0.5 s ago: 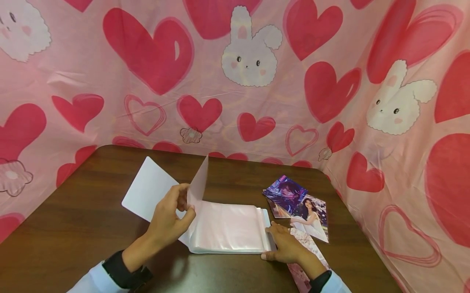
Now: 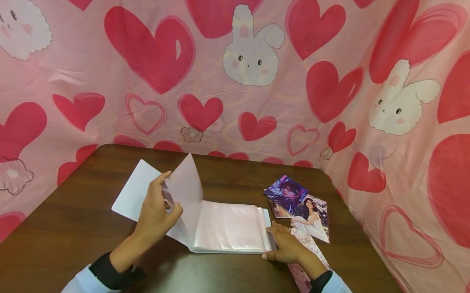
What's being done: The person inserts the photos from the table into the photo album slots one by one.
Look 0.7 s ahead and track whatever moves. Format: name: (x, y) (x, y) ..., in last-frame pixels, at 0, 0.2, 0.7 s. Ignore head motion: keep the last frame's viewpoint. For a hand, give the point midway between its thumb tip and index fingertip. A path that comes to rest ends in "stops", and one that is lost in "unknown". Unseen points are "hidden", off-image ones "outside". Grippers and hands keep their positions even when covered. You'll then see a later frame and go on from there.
left hand: (169, 189) (155, 189) (138, 204)

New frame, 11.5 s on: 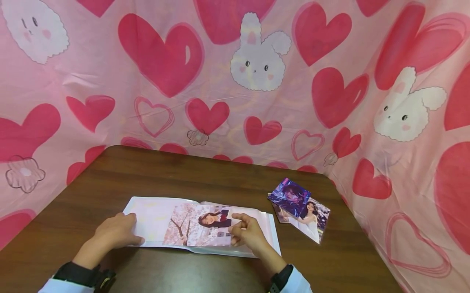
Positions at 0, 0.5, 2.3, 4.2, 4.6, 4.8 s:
pink cherry blossom portrait photo: (201, 225) (192, 225) (167, 222) (161, 220) stops
right hand: (227, 225) (218, 223) (194, 226) (217, 232) (223, 239) (223, 239)

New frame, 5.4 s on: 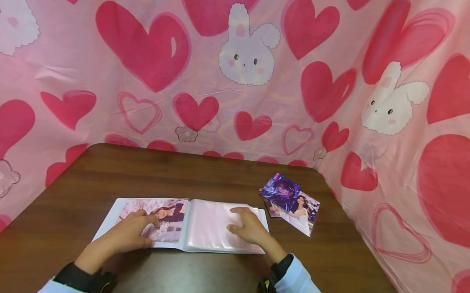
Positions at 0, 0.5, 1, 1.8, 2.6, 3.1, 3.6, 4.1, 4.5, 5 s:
purple neon portrait photo: (280, 192) (280, 192) (279, 191) (279, 190) (280, 187) (284, 183) (275, 180) (255, 188) (234, 201) (215, 217)
left hand: (152, 240) (152, 241) (152, 242) (152, 242) (152, 242) (156, 238) (162, 233) (173, 228) (179, 219) (182, 202)
right hand: (226, 220) (264, 199) (285, 202) (290, 205) (288, 204) (292, 201) (283, 200) (265, 210) (247, 224) (230, 239)

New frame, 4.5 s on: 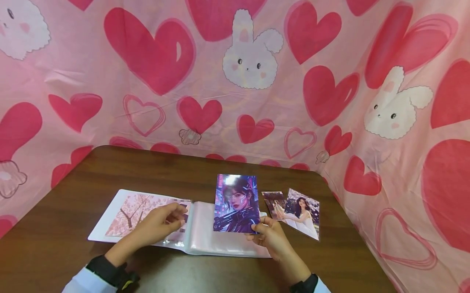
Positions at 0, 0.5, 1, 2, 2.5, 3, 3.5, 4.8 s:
purple neon portrait photo: (236, 203) (217, 219) (212, 224) (202, 223) (194, 218) (167, 204) (163, 200) (169, 208)
left hand: (181, 221) (185, 204) (184, 206) (174, 207) (164, 206) (137, 196) (132, 194) (137, 208)
right hand: (249, 227) (232, 242) (227, 248) (253, 243) stops

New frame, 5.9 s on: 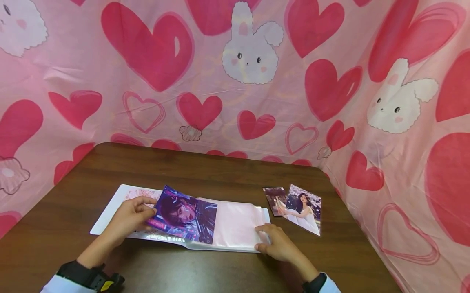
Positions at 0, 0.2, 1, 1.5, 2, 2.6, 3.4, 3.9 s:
purple neon portrait photo: (184, 215) (188, 217) (195, 220) (201, 221) (206, 223) (213, 224) (223, 224) (227, 223)
left hand: (152, 208) (156, 210) (162, 215) (169, 218) (173, 220) (181, 223) (190, 224) (194, 223)

